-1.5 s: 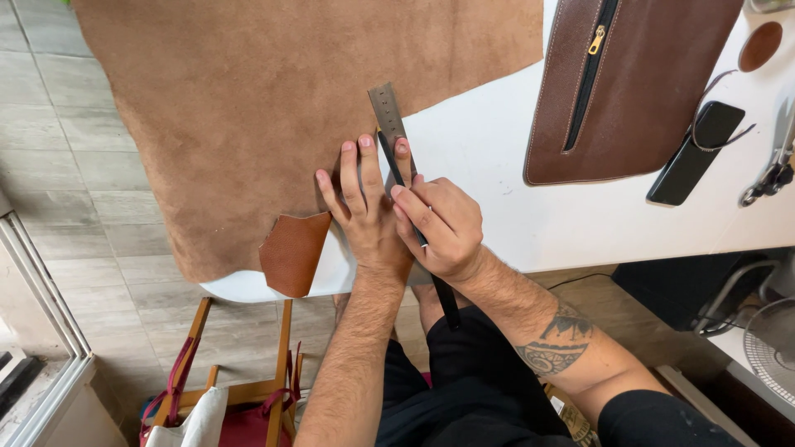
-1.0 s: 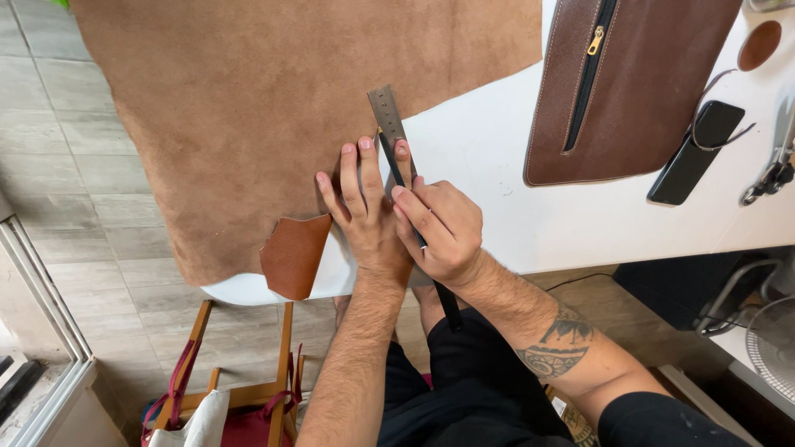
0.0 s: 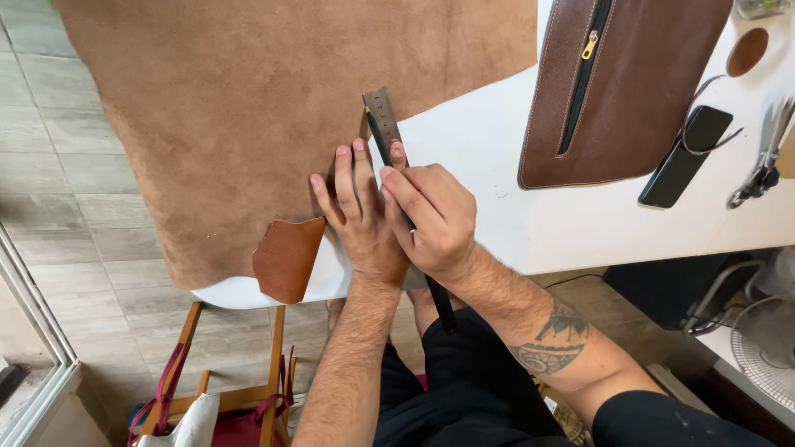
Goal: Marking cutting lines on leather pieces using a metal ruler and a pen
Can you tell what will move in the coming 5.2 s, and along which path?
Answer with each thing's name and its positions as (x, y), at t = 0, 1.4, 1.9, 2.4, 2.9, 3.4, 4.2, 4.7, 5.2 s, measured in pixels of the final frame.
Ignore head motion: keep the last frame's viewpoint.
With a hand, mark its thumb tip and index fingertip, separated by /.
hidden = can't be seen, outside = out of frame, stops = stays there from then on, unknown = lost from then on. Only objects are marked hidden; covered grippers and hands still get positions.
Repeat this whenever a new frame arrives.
metal ruler: (412, 210) (418, 215) (416, 203) (487, 223) (456, 227) (453, 226) (473, 222) stops
black pen: (389, 166) (482, 321) (481, 312) (513, 333) (494, 330) (491, 325) (490, 318) stops
left hand: (402, 179)/(398, 142) (422, 176)/(406, 141) (435, 188)/(389, 145) (406, 233)/(347, 190) (483, 201)/(462, 164) (489, 194)/(473, 159) (490, 191)/(476, 154) (484, 188)/(472, 153) (484, 188)/(474, 152)
right hand: (387, 186)/(381, 167) (476, 322)/(469, 317) (460, 306)/(456, 307) (502, 323)/(489, 332) (484, 321)/(475, 327) (479, 317)/(469, 323) (479, 309)/(471, 316) stops

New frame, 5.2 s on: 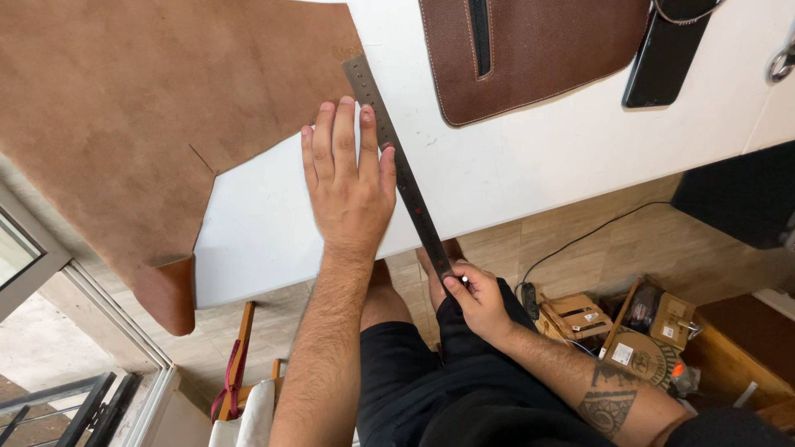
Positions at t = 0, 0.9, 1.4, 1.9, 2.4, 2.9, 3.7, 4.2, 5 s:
metal ruler: (406, 178) (406, 179) (402, 187) (402, 188) (402, 186) (403, 187) (400, 187) (397, 188) (422, 182)
black pen: (463, 279) (463, 279) (521, 267) (438, 26) (434, 26) (430, 23) (393, 28) (498, 246) (471, 290)
right hand: (446, 276)/(441, 282) (445, 275)/(439, 281) (524, 250)/(496, 234) (443, 11)/(431, 21) (440, 8)/(425, 25) (436, 3)/(420, 23) (400, 2)/(393, 34) (471, 272)/(464, 256) (449, 299)/(443, 291)

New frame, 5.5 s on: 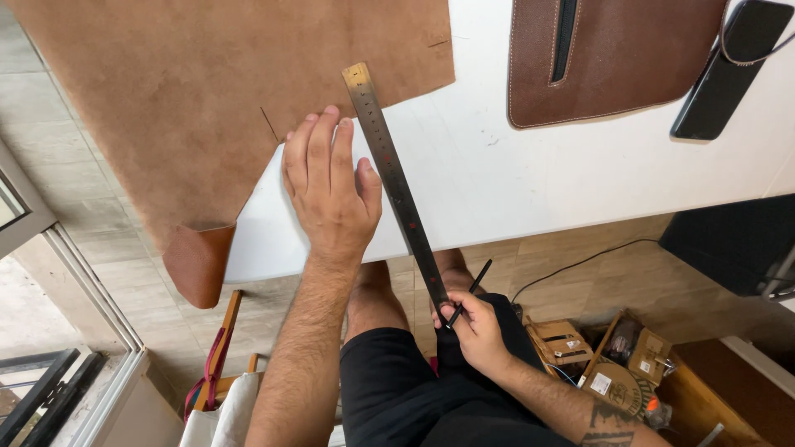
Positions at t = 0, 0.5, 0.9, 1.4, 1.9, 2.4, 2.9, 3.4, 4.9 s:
metal ruler: (399, 192) (400, 201) (401, 200) (399, 200) (398, 199) (398, 207) (395, 204) stops
black pen: (468, 293) (466, 296) (463, 296) (461, 295) (461, 295) (456, 303) (488, 319) (495, 116) (419, 39)
left hand: (359, 161)/(348, 126) (377, 152)/(358, 133) (389, 148)/(363, 125) (386, 149)/(368, 123) stops
right hand: (443, 308)/(437, 302) (439, 310)/(434, 305) (437, 310)/(433, 306) (435, 310)/(431, 304) (435, 310)/(430, 305) (432, 316)/(427, 310) (476, 330)/(462, 305) (470, 130)/(478, 120) (397, 39)/(396, 50)

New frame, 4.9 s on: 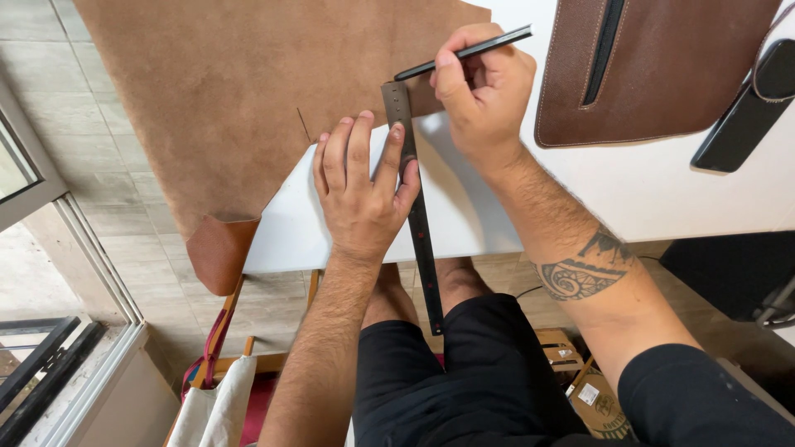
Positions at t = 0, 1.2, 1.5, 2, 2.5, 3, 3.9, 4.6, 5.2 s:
metal ruler: (417, 211) (421, 209) (420, 211) (510, 207) (498, 211) (432, 210) (427, 212) (427, 206) (423, 205)
black pen: (463, 53) (502, 298) (463, 306) (552, 318) (547, 315) (494, 307) (470, 307) stops
large tan leather hide: (236, 78) (236, 78) (236, 78) (267, 55) (371, 36) (437, 36) stops
left hand: (412, 156)/(398, 128) (410, 154)/(402, 126) (412, 152)/(404, 125) (302, 83)/(186, 24) (415, 100)/(422, 6) (396, 140)/(400, 102) (427, 186)/(407, 144) (422, 181)/(408, 144) (426, 179)/(408, 140)
right hand: (442, 52)/(439, 62) (475, 309)/(484, 308) (441, 308)/(453, 320) (525, 321)/(534, 329) (524, 316)/(533, 326) (473, 313)/(484, 326) (453, 316)/(457, 328) stops

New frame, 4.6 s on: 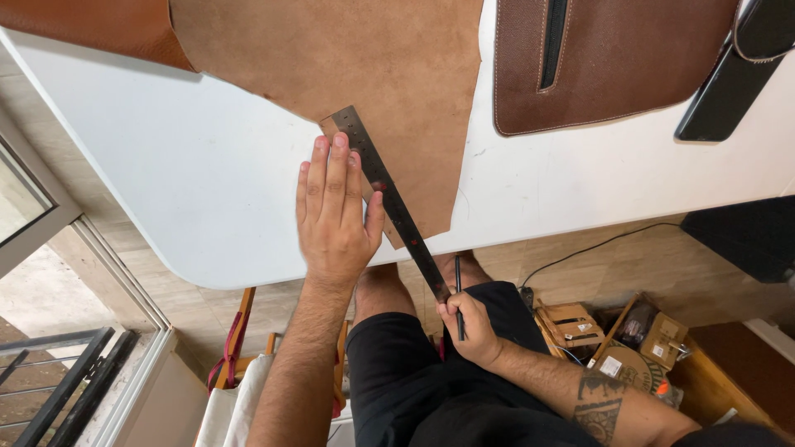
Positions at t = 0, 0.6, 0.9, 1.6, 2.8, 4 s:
black pen: (458, 297) (455, 298) (456, 296) (457, 295) (464, 286) (426, 229)
right hand: (442, 306)/(450, 316) (438, 308)/(450, 319) (440, 305)/(452, 317) (441, 305)/(452, 316) (457, 298)/(450, 272) (420, 231)/(406, 206)

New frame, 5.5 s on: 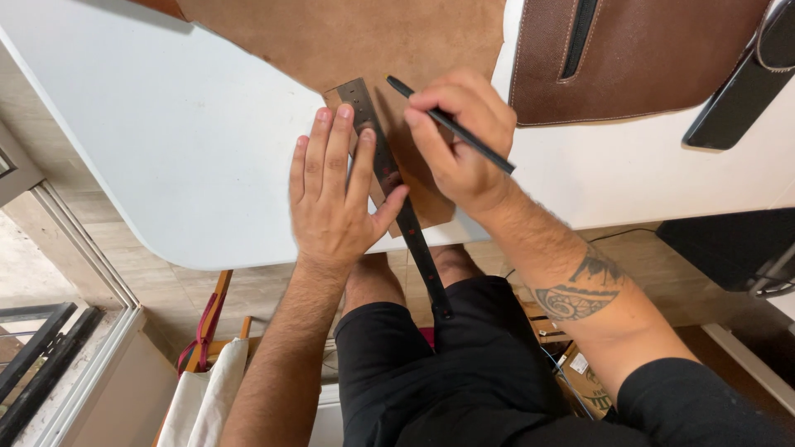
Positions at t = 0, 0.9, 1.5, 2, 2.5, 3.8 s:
metal ruler: (399, 201) (383, 207) (382, 205) (382, 205) (404, 218) (442, 214)
black pen: (450, 124) (415, 118) (412, 115) (414, 114) (555, 168) outside
left hand: (400, 182)/(372, 132) (388, 181)/(361, 137) (387, 180)/(361, 137) (388, 179)/(361, 135) (403, 190)/(378, 141) (371, 207)/(335, 141)
right hand: (407, 116)/(405, 100) (381, 93)/(381, 99) (379, 91)/(381, 94) (380, 90)/(380, 95) (506, 180)/(499, 187) (515, 312)/(499, 321)

